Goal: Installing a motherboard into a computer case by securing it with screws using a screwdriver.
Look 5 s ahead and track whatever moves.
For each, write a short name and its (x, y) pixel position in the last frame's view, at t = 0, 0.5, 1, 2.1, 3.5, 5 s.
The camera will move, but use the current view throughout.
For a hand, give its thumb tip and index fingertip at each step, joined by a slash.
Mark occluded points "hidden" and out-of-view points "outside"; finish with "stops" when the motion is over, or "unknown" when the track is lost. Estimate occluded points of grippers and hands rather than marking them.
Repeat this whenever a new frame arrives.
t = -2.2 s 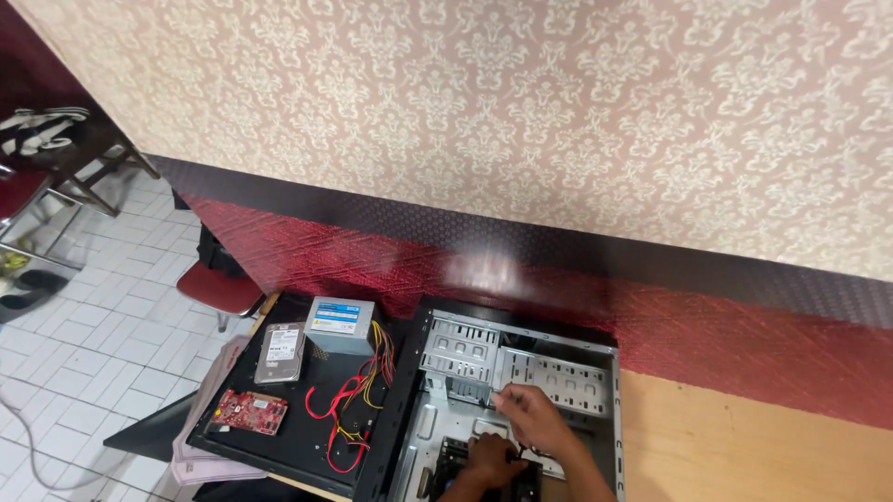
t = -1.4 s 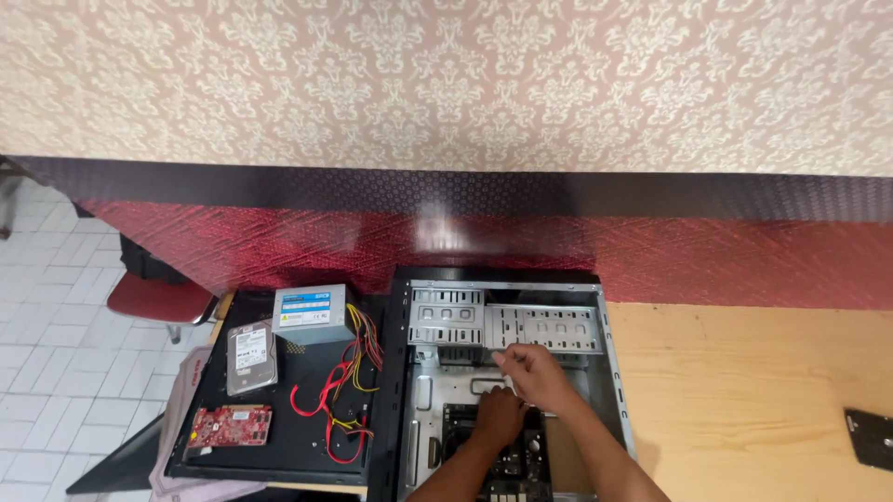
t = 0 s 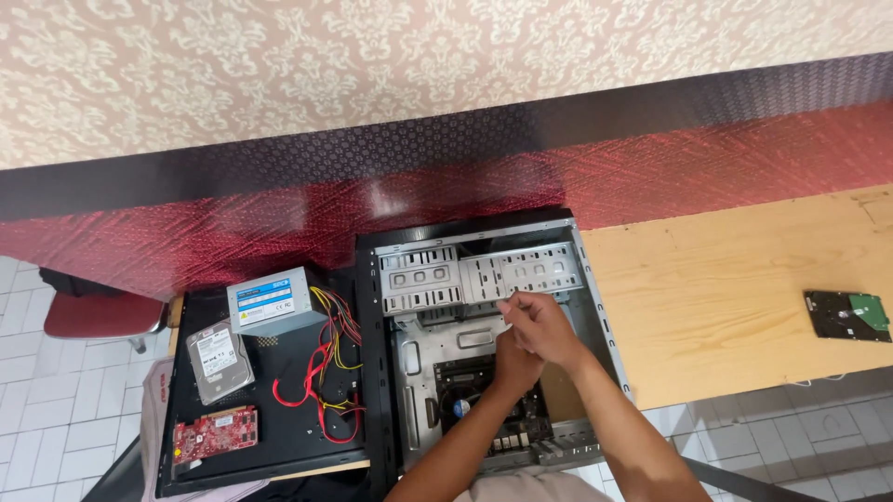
red-handled screwdriver: (513, 329) (516, 328) (513, 321) (528, 339) (607, 398) (631, 370)
left hand: (545, 349)/(538, 336) (546, 331)/(533, 342) (528, 320)/(517, 327) (507, 366)/(490, 348) (513, 371)/(506, 354) (513, 365)/(511, 357)
right hand: (502, 306)/(506, 323) (499, 303)/(506, 323) (502, 300)/(507, 320) (516, 299)/(519, 308) (622, 358)/(610, 370) (665, 347)/(642, 345)

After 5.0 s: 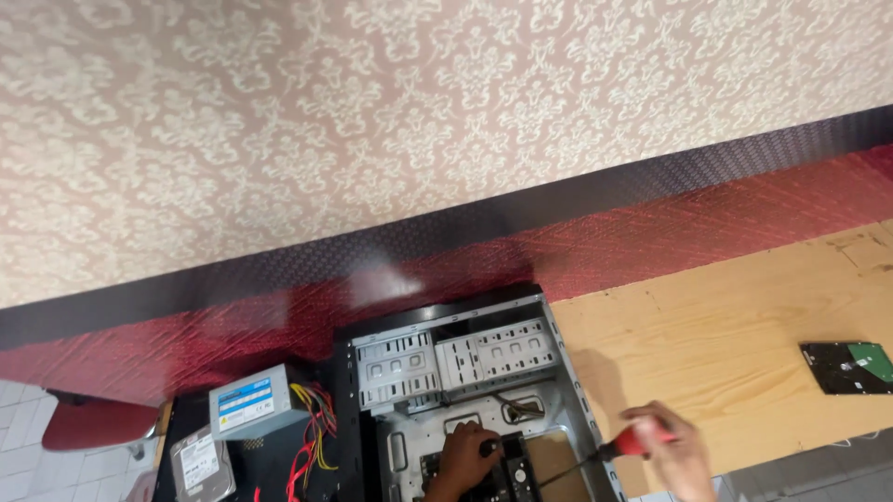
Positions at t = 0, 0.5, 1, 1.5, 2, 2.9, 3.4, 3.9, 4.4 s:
red-handled screwdriver: (614, 448) (671, 356) (656, 353) (654, 356) (668, 364) (600, 413) (603, 410) (605, 410) (606, 437)
left hand: (502, 447)/(501, 438) (501, 447)/(500, 437) (501, 446)/(499, 435) (501, 446)/(499, 435) (502, 434)/(493, 419) (470, 381)/(490, 378) (463, 390)/(479, 386) (453, 391)/(463, 394) (315, 455)/(328, 460)
right hand: (643, 420)/(623, 418) (710, 376)/(680, 376) (692, 369)/(668, 375) (690, 373)/(665, 378) (720, 385)/(686, 385) (654, 408)/(622, 412) (664, 409)/(630, 427) (664, 404)/(631, 428) (652, 411)/(636, 431)

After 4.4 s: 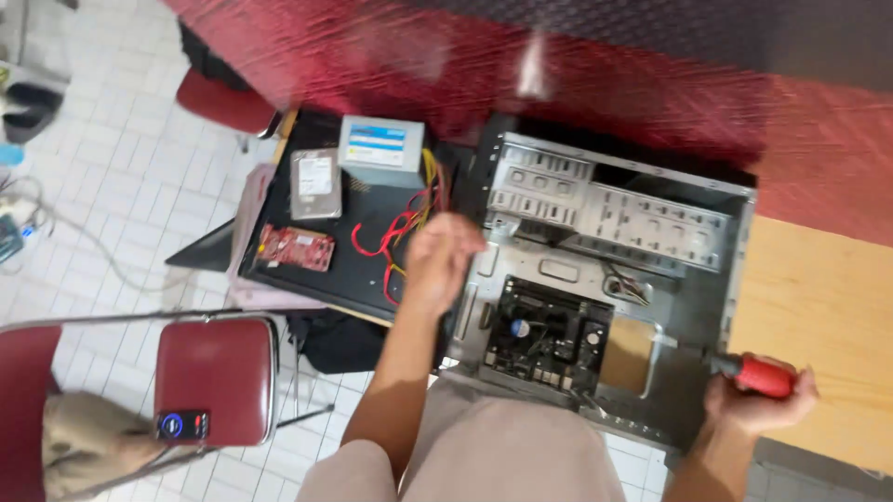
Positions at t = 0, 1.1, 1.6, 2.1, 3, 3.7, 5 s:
red-handled screwdriver: (726, 365) (713, 374) (711, 371) (699, 368) (684, 335) stops
left hand: (457, 232)/(463, 243) (360, 281)/(359, 274) (384, 308)/(379, 294) (394, 292)/(393, 289) (553, 261)/(551, 256) (565, 269)/(567, 267) (566, 268)/(565, 276)
right hand: (810, 374)/(768, 379) (805, 371)/(765, 373) (797, 366)/(765, 371) (778, 363)/(748, 370) (772, 350)/(753, 350) (773, 354)/(760, 347) (759, 351)/(746, 345)

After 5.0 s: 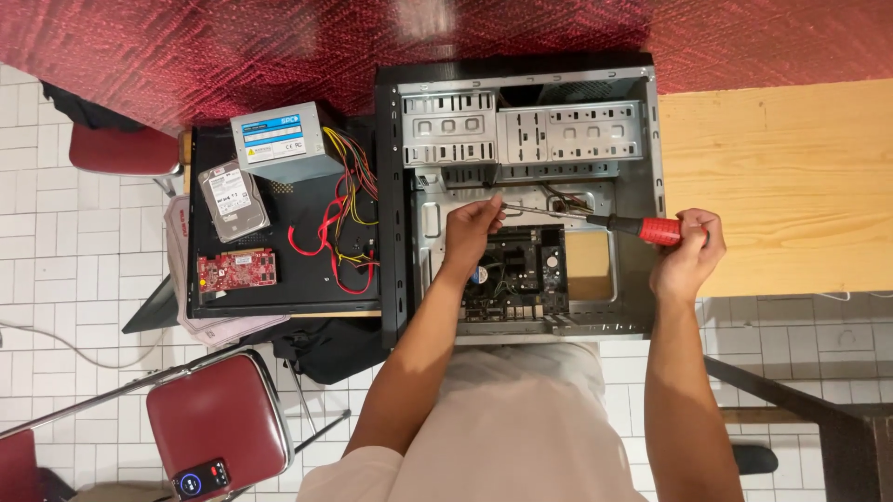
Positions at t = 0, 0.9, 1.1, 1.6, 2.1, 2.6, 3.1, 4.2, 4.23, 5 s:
red-handled screwdriver: (622, 224) (622, 225) (621, 225) (621, 232) (710, 292) (648, 289) (640, 289) (636, 319) stops
small metal screw: (502, 205) (504, 216) (505, 215) (519, 231) (582, 248) (541, 272) (527, 284) hidden hidden hidden
left hand: (498, 198)/(502, 207) (500, 204)/(503, 227) (503, 205)/(504, 232) (521, 218)/(517, 243) (487, 213)/(489, 209) (447, 196)/(454, 213) (500, 326)/(522, 305) (593, 282)/(603, 312) (592, 282)/(603, 312) (592, 274)/(597, 308)
right hand: (693, 216)/(681, 215) (684, 213)/(684, 213) (683, 212)/(686, 211) (687, 219)/(688, 216) (791, 303)/(772, 310) (725, 288)/(706, 302) (712, 280)/(695, 297) (650, 308)/(665, 308) (649, 307)/(664, 308) (634, 301)/(647, 303)

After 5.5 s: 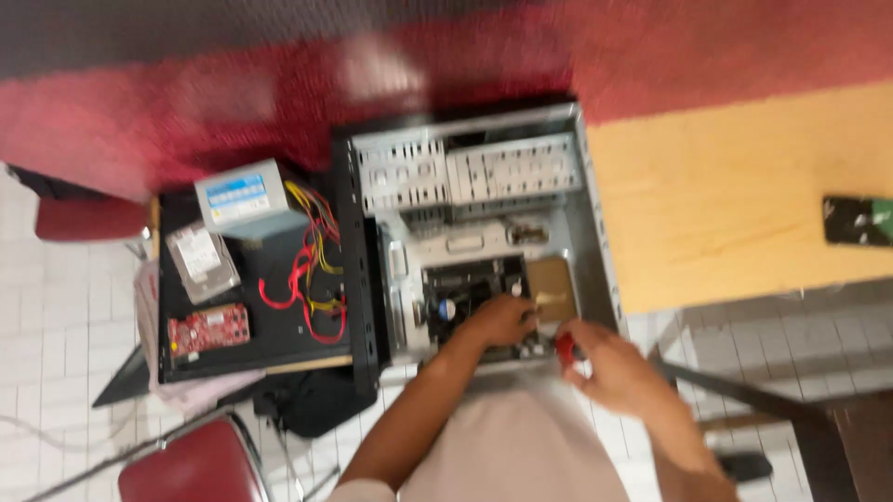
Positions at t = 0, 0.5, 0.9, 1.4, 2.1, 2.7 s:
red-handled screwdriver: (565, 349) (542, 324) (541, 327) (557, 324) (558, 343) (560, 359)
left hand: (538, 321)/(539, 318) (528, 293)/(523, 293) (519, 280)/(519, 282) (531, 306)/(529, 307) (568, 358)/(574, 341) (560, 373)/(570, 353)
right hand: (567, 368)/(564, 348) (545, 315)/(559, 315) (534, 310)/(544, 333) (562, 299)/(553, 329) (574, 339)/(562, 340) (575, 381)/(554, 349)

